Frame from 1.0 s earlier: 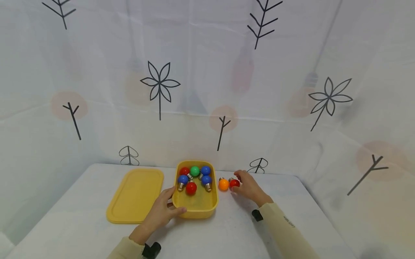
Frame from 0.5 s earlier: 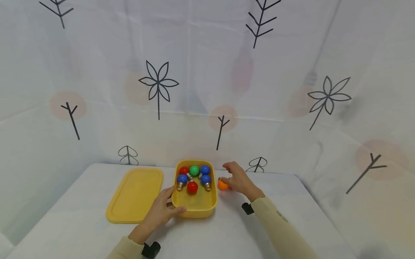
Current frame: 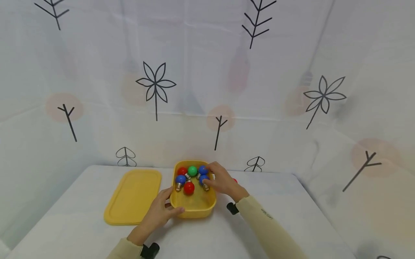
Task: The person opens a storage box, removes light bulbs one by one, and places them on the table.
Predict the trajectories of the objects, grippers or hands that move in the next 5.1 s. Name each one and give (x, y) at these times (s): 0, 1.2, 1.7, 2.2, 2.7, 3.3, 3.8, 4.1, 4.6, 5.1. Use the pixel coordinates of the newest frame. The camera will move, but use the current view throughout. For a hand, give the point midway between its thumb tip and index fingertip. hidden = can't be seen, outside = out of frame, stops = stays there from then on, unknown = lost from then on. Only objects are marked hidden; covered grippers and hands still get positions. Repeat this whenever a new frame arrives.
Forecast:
red light bulb: (189, 188) (188, 187) (191, 187) (191, 187) (197, 182) (220, 175) (237, 175) (242, 176) (244, 180) (243, 182)
right hand: (209, 176) (191, 191) (193, 192) (193, 192) (197, 186) (221, 178) (239, 176) (245, 177) (247, 181) (247, 184)

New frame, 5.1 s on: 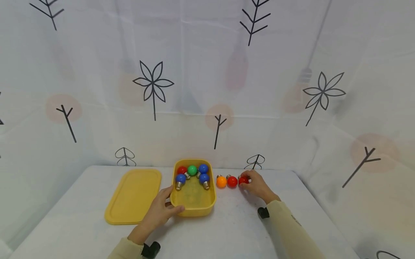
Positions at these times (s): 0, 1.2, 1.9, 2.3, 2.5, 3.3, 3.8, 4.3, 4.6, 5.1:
blue light bulb: (204, 179) (204, 179) (204, 179) (204, 179) (204, 179) (202, 179) (199, 180) (197, 184) stops
right hand: (247, 182) (247, 178) (226, 173) (213, 174) (209, 176) (204, 182) (200, 183) (199, 186) stops

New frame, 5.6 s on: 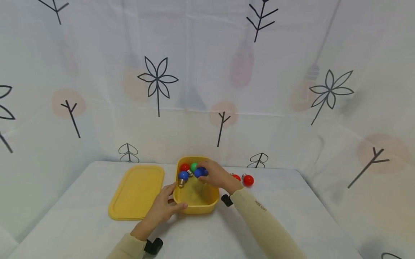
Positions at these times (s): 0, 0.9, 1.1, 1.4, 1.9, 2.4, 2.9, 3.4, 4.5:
blue light bulb: (200, 173) (224, 172) (226, 177) (228, 182) (228, 189) (229, 190) (229, 190) (225, 190) (225, 190)
right hand: (203, 175) (227, 173) (230, 177) (231, 182) (230, 189) (230, 190) (231, 187) (232, 182) (205, 171)

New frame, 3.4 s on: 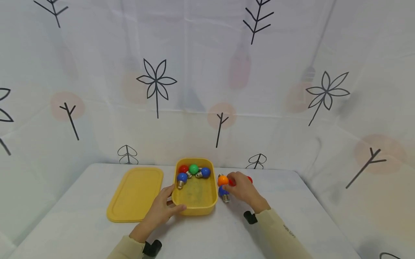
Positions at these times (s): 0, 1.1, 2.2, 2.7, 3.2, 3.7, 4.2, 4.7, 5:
right hand: (230, 183) (204, 172) (187, 171) (184, 180) (183, 181) (184, 181) (184, 182) (183, 180) (184, 176)

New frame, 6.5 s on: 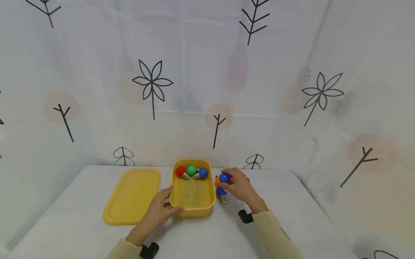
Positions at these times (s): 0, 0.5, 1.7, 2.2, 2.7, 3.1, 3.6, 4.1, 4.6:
blue light bulb: (225, 178) (230, 183) (234, 191) (233, 192) (238, 190) stops
right hand: (226, 179) (231, 184) (235, 191) (235, 190) (234, 187) (232, 186) (227, 185) (217, 181) (208, 176)

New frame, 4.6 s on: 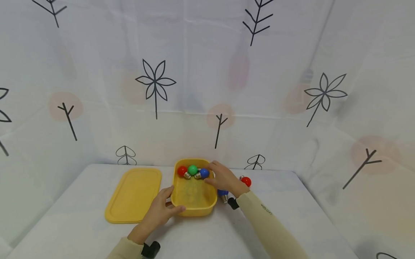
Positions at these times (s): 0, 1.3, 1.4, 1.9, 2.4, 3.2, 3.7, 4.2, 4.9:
blue light bulb: (204, 173) (198, 180) (198, 182) (197, 184) (196, 187) (195, 190) (197, 186) (206, 181) (227, 180)
right hand: (209, 176) (200, 183) (199, 185) (198, 190) (197, 193) (197, 194) (198, 190) (207, 184) (229, 182)

